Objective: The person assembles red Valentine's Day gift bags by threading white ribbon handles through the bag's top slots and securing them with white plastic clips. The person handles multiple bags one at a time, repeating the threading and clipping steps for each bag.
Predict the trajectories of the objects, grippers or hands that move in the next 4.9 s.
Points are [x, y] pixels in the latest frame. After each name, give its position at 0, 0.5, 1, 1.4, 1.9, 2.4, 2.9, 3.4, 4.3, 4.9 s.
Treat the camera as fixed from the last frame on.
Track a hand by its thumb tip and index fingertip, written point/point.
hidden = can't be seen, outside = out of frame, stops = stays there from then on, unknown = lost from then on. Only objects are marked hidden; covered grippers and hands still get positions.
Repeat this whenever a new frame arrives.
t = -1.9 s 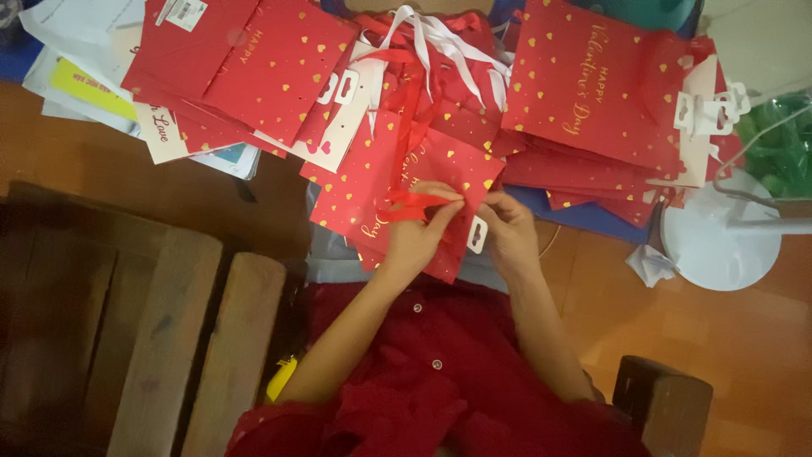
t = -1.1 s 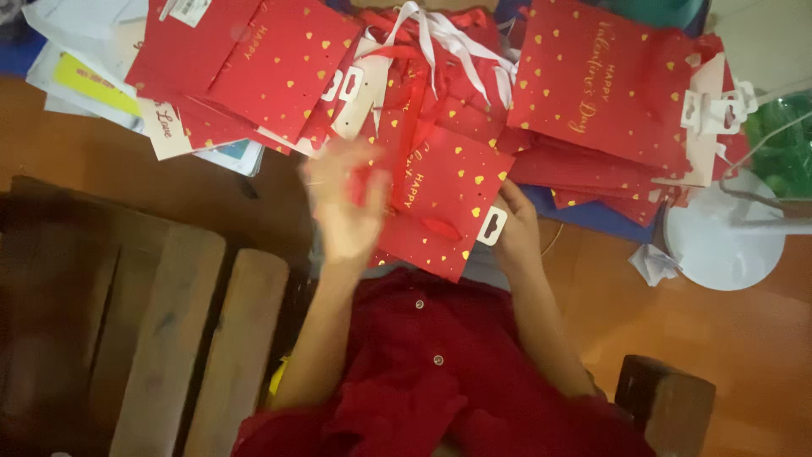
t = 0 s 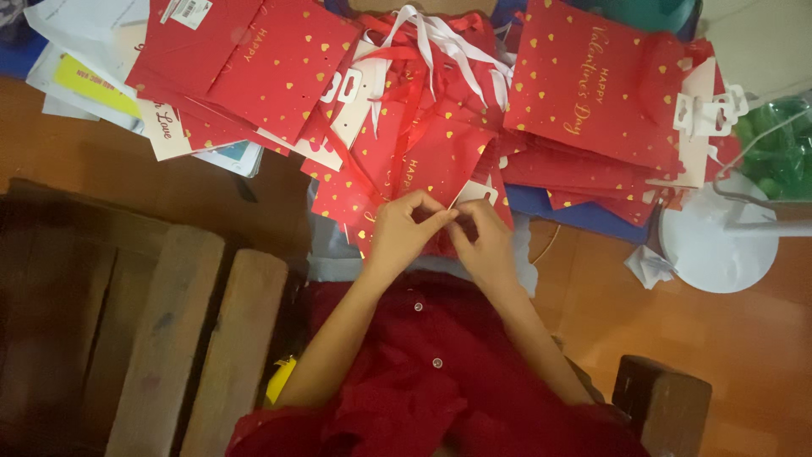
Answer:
red satin ribbon: [368, 187] [368, 200] [368, 203] [376, 207] [439, 232] [450, 236] [454, 239] [468, 228] [463, 258] [467, 267]
left hand: [453, 212]/[443, 214] [455, 213]/[445, 217] [454, 212]/[444, 217] [455, 213]/[442, 216] [454, 214]/[441, 220] [453, 215]/[437, 224] [451, 216]/[437, 223] [452, 216]/[444, 216] [453, 217]/[446, 211] [448, 229]/[448, 217]
right hand: [450, 222]/[457, 212] [478, 213]/[481, 207] [479, 207]/[482, 208] [455, 219]/[464, 213] [454, 221]/[464, 210] [458, 225]/[466, 212] [456, 220]/[464, 207] [473, 210]/[478, 203] [458, 220]/[464, 216] [468, 219]/[472, 209]

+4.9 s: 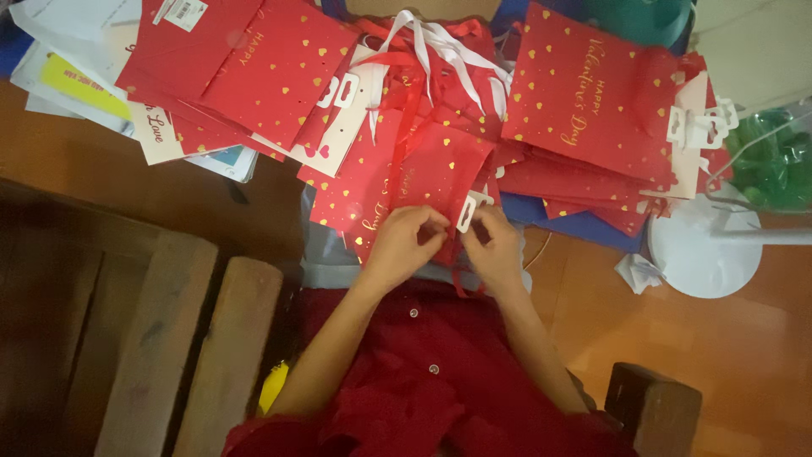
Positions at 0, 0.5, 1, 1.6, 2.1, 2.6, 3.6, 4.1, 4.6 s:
red Valentine's gift bag: [402, 190] [403, 190] [403, 190] [402, 191] [400, 190] [395, 183] [420, 142] [394, 188] [390, 199]
red satin ribbon: [462, 273] [461, 275] [460, 275] [459, 275] [511, 228] [421, 101] [410, 97] stops
red satin ribbon: hidden hidden hidden hidden hidden hidden [468, 177] [446, 200] [426, 220]
left hand: [443, 235]/[443, 224] [445, 236]/[445, 227] [441, 224]/[441, 215] [442, 226]/[436, 217] [446, 233]/[438, 213] [427, 216]/[428, 201] [457, 257]/[464, 243] [457, 205]/[451, 200] [447, 212]/[440, 216]
right hand: [463, 226]/[467, 215] [465, 227]/[467, 208] [464, 226]/[463, 214] [464, 226]/[456, 220] [544, 149]/[544, 138] [462, 7]/outside [502, 185]/[498, 187] [478, 202]/[465, 190] [449, 216]/[449, 202]

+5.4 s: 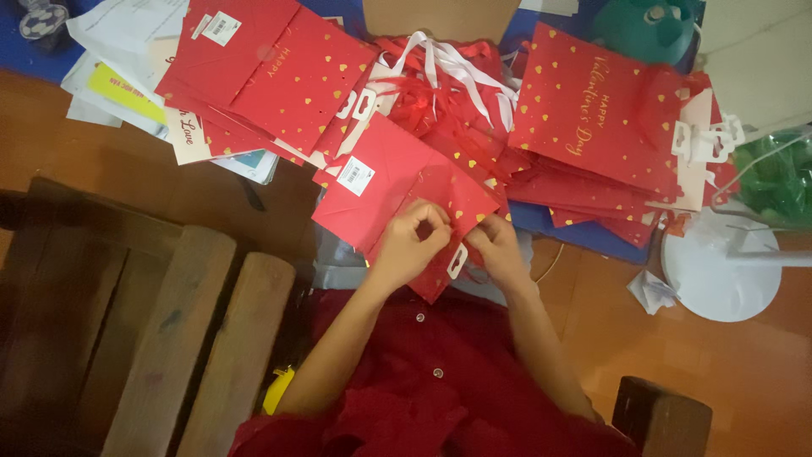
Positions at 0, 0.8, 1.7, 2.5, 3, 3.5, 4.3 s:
red satin ribbon: [431, 231] [439, 230] [440, 219] [432, 221] [434, 223] [430, 227] [414, 219]
left hand: [448, 229]/[441, 231] [437, 209]/[430, 207] [451, 226]/[447, 207] [438, 211]/[436, 210] [442, 212]/[440, 213] [451, 225]/[446, 222] [428, 205]/[426, 206]
right hand: [467, 231]/[460, 218] [463, 226]/[459, 220] [465, 230]/[467, 228] [470, 232]/[468, 229] [469, 231]/[470, 233] [466, 234]/[468, 231] [474, 225]/[469, 218]

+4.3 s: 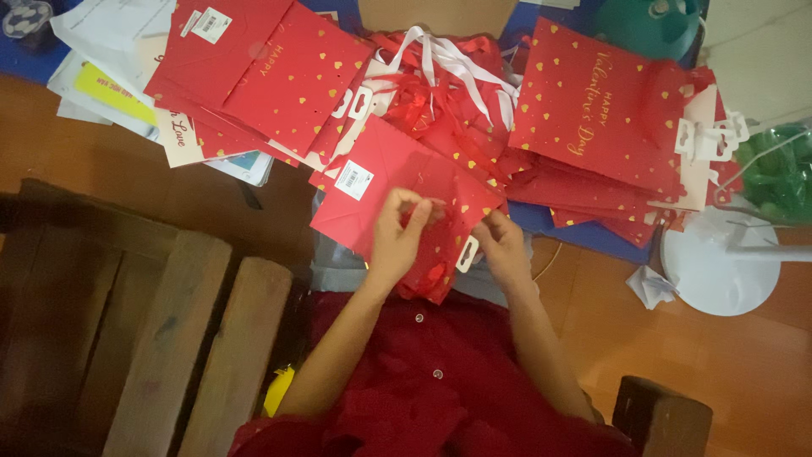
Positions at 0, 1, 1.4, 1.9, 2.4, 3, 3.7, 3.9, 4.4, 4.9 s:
red Valentine's gift bag: [406, 209] [404, 196] stops
red satin ribbon: [412, 218] [369, 218] [365, 219] [366, 225] [370, 229] [460, 234] [482, 222] [470, 236] [469, 239] [466, 243]
left hand: [427, 204]/[425, 205] [457, 244]/[450, 233] [449, 230]/[444, 227] [465, 251]/[443, 234] [452, 234]/[444, 228] stops
right hand: [474, 222]/[468, 216] [493, 225]/[482, 208] [476, 238]/[473, 222] [464, 239]/[467, 229] [466, 235]/[467, 228] [478, 213]/[481, 210] [484, 222]/[494, 206] [460, 235]/[471, 222] [462, 234]/[476, 219] [469, 230]/[478, 215]

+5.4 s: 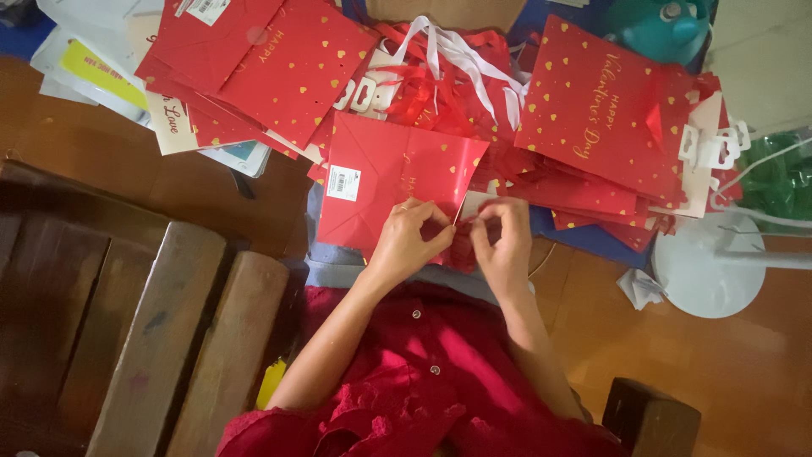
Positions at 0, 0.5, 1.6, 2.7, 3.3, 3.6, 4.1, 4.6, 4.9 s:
red Valentine's gift bag: [400, 189] [400, 189] [403, 190] [397, 191] [389, 190] [399, 198] [394, 227] [359, 91] [242, 80]
red satin ribbon: [467, 239] [470, 229] [465, 253] [508, 191] [487, 107] [498, 127] stops
left hand: [450, 231]/[443, 224] [450, 231]/[442, 225] [451, 238]/[447, 232] [463, 233]/[442, 206] [440, 221]/[438, 202] [448, 235]/[449, 216] [463, 253]/[470, 239] [430, 250]/[441, 254] [410, 229]/[417, 227]
right hand: [477, 217]/[485, 211] [473, 222]/[485, 217] [468, 232]/[476, 223] [508, 204]/[515, 204] [504, 156]/[510, 132] [471, 240]/[523, 174] [489, 226]/[487, 185] [463, 85]/[461, 51] [421, 118]/[426, 75]

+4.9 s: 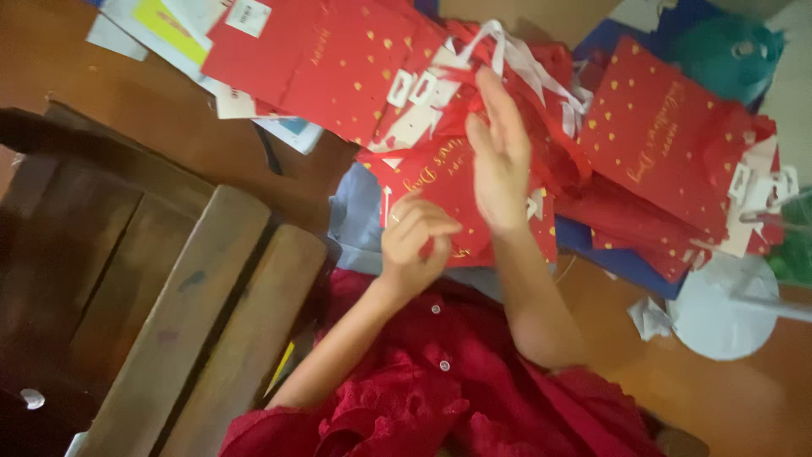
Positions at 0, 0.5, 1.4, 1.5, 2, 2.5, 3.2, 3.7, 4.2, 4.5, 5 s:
white satin ribbon: hidden [501, 196] [494, 196] [500, 195] [489, 213] [488, 218] [471, 210] [457, 199] [458, 191] [469, 193] [456, 187]
left hand: [445, 226]/[454, 225] [503, 230]/[498, 171] [499, 211]/[492, 200] [504, 206]/[494, 204] [484, 228]/[475, 229] [496, 210]/[492, 207] [490, 206]/[489, 200] [463, 181]/[465, 186] [469, 184]/[470, 184] [485, 200]/[482, 183] [480, 195]/[469, 165]
right hand: [474, 118]/[486, 77] [547, 214]/[541, 202] [504, 217]/[510, 191] [508, 215]/[512, 185] [501, 216]/[505, 204] [514, 207]/[512, 203] [495, 211]/[500, 203] [499, 209]/[498, 204] [494, 210]/[496, 205] [499, 207]/[498, 206] [499, 205]/[497, 201]

